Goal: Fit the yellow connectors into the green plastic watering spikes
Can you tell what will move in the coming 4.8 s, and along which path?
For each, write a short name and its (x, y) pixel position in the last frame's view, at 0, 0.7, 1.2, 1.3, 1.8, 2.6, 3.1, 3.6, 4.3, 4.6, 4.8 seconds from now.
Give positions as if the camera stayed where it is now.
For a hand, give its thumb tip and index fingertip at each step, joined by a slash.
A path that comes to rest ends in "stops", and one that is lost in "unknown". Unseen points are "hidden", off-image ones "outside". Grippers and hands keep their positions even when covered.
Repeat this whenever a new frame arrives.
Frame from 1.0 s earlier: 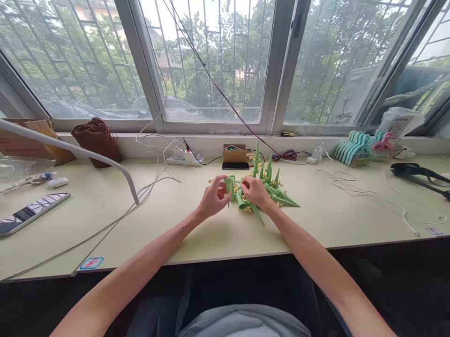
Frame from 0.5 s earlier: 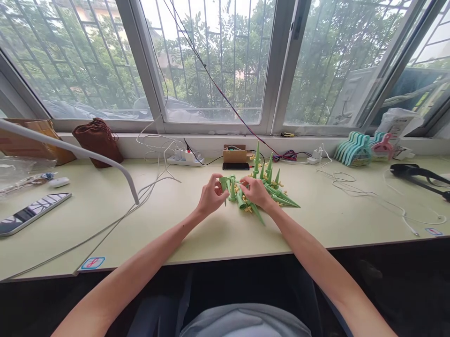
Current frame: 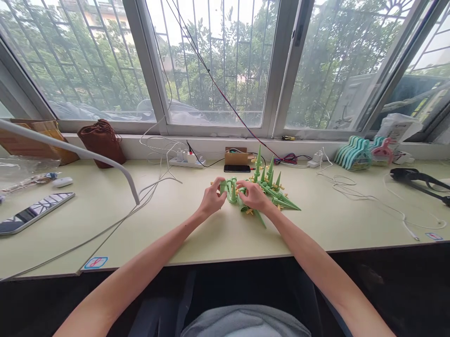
green plastic watering spike: (233, 193) (233, 193) (234, 192) (238, 185) (245, 172) (239, 174) (239, 180) stops
green plastic watering spike: (223, 188) (222, 190) (224, 189) (223, 189) (225, 190) (220, 198) (219, 204) stops
left hand: (226, 193)/(226, 184) (226, 191)/(226, 187) (221, 191)/(222, 188) (220, 187)/(220, 185) (232, 177)/(233, 176) (227, 186)/(234, 184) (225, 190)/(232, 189) (221, 184)/(227, 181) (217, 187)/(223, 184) (216, 185)/(222, 181) (218, 187)/(224, 185)
right hand: (240, 193)/(235, 185) (230, 194)/(233, 197) (232, 189)/(233, 190) (236, 183)/(236, 181) (243, 165)/(245, 167) (238, 167)/(238, 169) (239, 174)/(237, 174) (240, 174)/(237, 168) (242, 189)/(237, 189) (245, 187)/(239, 189) (248, 187)/(244, 191)

